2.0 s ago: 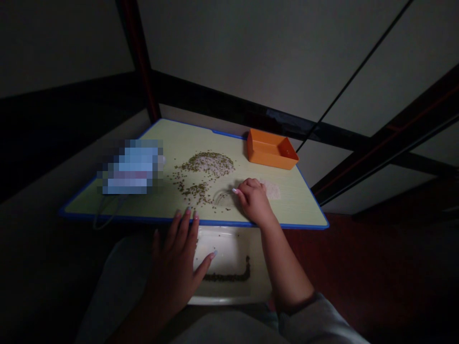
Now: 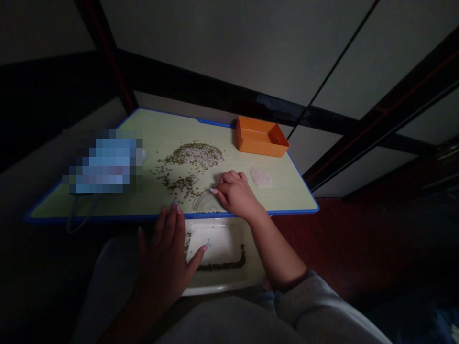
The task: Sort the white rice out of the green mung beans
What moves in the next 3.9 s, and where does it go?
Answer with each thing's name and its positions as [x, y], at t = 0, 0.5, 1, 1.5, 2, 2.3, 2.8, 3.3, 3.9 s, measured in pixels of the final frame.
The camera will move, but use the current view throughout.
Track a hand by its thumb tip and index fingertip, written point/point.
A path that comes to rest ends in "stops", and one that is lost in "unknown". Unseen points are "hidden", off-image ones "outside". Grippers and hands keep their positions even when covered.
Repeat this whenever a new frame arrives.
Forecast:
clear plastic scoop: [204, 199] [202, 199] [203, 199] [204, 199] [203, 200] [222, 177] [222, 179] [214, 184] [216, 185]
right hand: [212, 192]/[217, 195] [211, 192]/[216, 196] [212, 192]/[216, 196] [213, 192]/[217, 197] [214, 191]/[218, 197] [234, 175]/[233, 183] [231, 176]/[233, 182] [224, 180]/[226, 185] [227, 181]/[228, 186]

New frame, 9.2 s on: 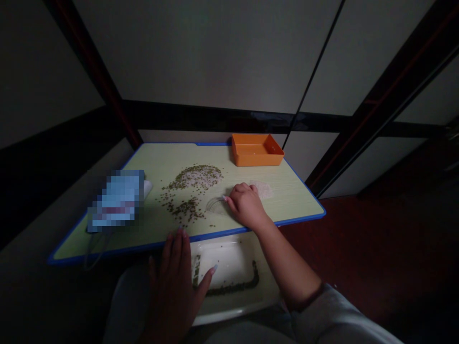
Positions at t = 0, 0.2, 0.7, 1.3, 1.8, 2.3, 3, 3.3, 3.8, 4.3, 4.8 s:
clear plastic scoop: [216, 204] [216, 203] [213, 201] [230, 193] [232, 189] [221, 195] [215, 197] [238, 187] [251, 184] [247, 179] [241, 185]
right hand: [225, 199]/[230, 203] [224, 198]/[230, 202] [221, 197]/[226, 200] [238, 190]/[241, 195] [241, 186]/[243, 194] [226, 194]/[231, 199] [223, 194]/[228, 199] [245, 184]/[247, 190] [258, 183]/[260, 188] [258, 178]/[260, 185] [248, 184]/[249, 190]

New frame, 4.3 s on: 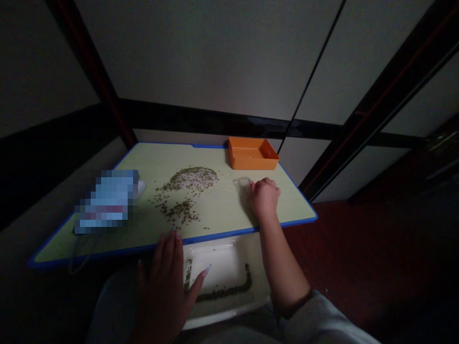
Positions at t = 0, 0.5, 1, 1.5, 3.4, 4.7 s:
clear plastic scoop: [242, 183] [237, 188] [232, 188] [225, 194] [220, 186] [211, 209]
right hand: [254, 182]/[255, 188] [243, 187]/[244, 193] [242, 185]/[240, 185] [242, 196]/[230, 192] [234, 194]/[228, 182] [226, 210]/[217, 204]

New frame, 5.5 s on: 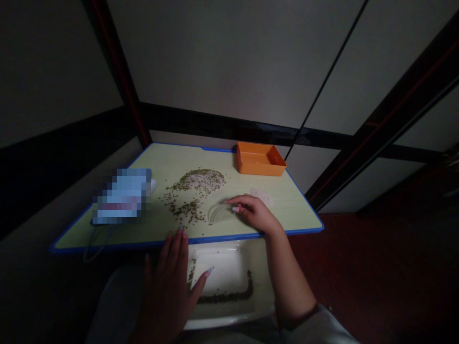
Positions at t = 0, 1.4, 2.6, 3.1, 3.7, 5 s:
clear plastic scoop: [220, 208] [219, 213] [212, 217] [212, 222] [212, 222] [214, 219]
right hand: [235, 209]/[226, 204] [233, 212]/[224, 207] [226, 218]/[218, 211] [225, 225]/[219, 216] [227, 226]/[221, 218] [228, 224]/[228, 220]

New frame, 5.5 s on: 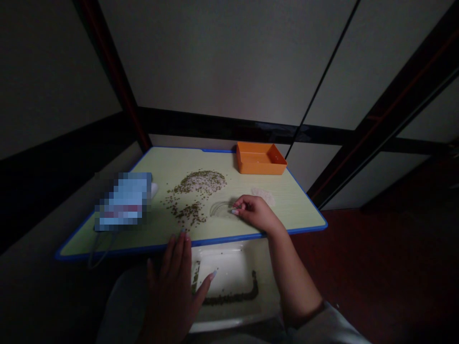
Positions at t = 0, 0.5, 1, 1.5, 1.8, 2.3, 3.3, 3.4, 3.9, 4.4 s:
clear plastic scoop: [222, 208] [225, 203] [222, 206] [220, 208] [220, 208] [219, 212] [254, 188] [254, 188] [225, 198] [197, 225]
left hand: [204, 270]/[188, 239] [204, 270]/[189, 239] [204, 270]/[189, 239] [206, 270]/[190, 239] [200, 268]/[190, 239] [198, 268]/[190, 239] [201, 269]/[189, 239] [201, 269]/[190, 239] [202, 269]/[190, 238] [204, 268]/[173, 242]
right hand: [233, 213]/[235, 210] [236, 205]/[236, 204] [234, 209]/[235, 209] [233, 209]/[232, 208] [234, 209]/[233, 208] [232, 216]/[234, 215] [260, 194]/[260, 195] [260, 193]/[260, 194] [235, 203]/[235, 202] [205, 229]/[207, 227]

